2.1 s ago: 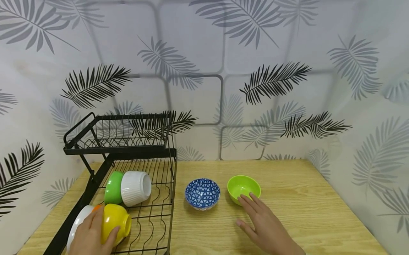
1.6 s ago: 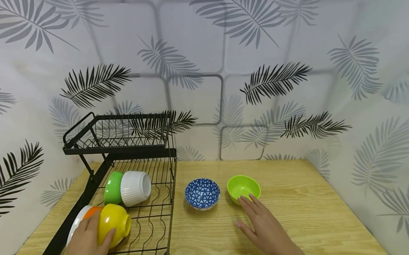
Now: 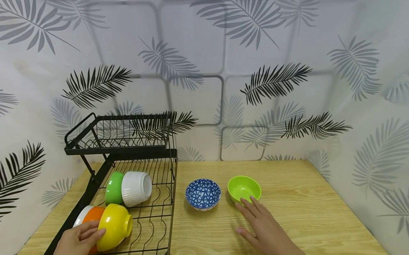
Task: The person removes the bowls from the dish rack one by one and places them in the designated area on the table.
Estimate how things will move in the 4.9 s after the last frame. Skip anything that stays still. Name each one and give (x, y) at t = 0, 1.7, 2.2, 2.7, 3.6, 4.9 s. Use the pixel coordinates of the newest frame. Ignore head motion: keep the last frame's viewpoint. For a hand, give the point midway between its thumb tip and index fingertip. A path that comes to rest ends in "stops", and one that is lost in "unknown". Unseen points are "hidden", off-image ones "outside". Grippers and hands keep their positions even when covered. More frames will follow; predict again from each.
yellow bowl: (114, 227) hidden (119, 220) (121, 219) (134, 216) (161, 219)

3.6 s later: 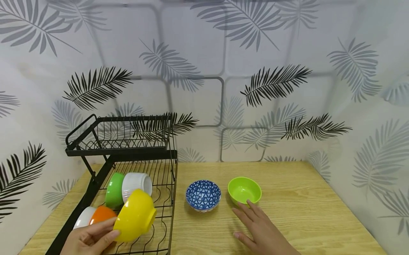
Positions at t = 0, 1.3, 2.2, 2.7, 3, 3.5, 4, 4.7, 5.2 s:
yellow bowl: (135, 217) (161, 220) (195, 211) (213, 211) (220, 213) (226, 216) (226, 218) (226, 215) (236, 203)
left hand: (129, 215) (163, 233) (196, 234) (213, 234) (219, 235) (225, 235) (225, 236) (225, 233) (204, 220)
right hand: (232, 213) (231, 214) (233, 211) (237, 209) (235, 214) (231, 223) (234, 231) (235, 229) (242, 214)

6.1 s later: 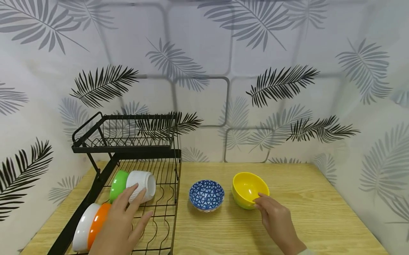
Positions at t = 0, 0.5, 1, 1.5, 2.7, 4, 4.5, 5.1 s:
left hand: (156, 194) (131, 192) (119, 199) (114, 204) (102, 210) (109, 216) stops
right hand: (252, 197) (250, 194) (248, 194) (247, 195) (244, 190) (245, 193) (244, 194) (242, 199)

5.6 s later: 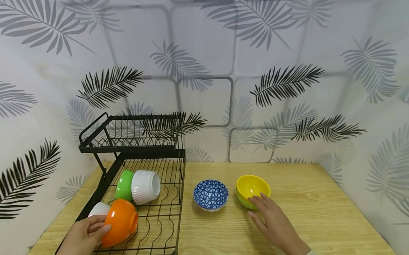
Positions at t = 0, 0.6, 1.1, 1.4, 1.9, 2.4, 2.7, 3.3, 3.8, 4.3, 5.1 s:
orange bowl: (120, 222) (128, 217) (142, 213) (150, 215) (165, 217) (182, 219) (190, 218) (201, 220) (211, 226) (216, 228) (217, 228)
left hand: (119, 215) (126, 212) (137, 212) (144, 216) (166, 233) (183, 240) (189, 240) (199, 240) (206, 244) (212, 245) (205, 235)
right hand: (246, 200) (246, 202) (245, 202) (244, 202) (242, 203) (241, 204) (240, 205) (231, 215) (223, 231) (222, 246) (224, 246)

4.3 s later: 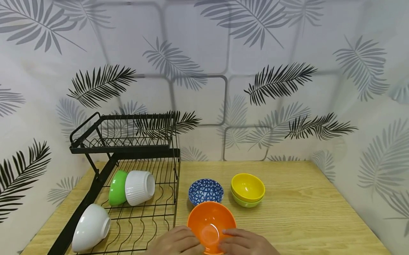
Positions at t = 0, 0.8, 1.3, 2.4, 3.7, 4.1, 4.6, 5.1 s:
left hand: (207, 244) (200, 234) (170, 215) (126, 201) (107, 203) (99, 208) unknown
right hand: (217, 245) (219, 244) (220, 241) (217, 246) (215, 239) (221, 227) (222, 223) (223, 220)

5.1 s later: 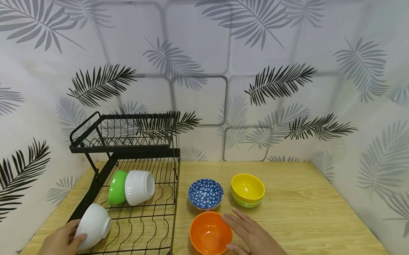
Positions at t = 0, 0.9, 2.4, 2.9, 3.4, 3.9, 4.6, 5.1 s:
smooth white bowl: (93, 226) (95, 226) (125, 210) (139, 208) (157, 206) (177, 208) (195, 214) (204, 219)
left hand: (95, 222) (99, 223) (121, 215) (140, 220) (155, 221) (182, 233) (196, 239) (203, 242)

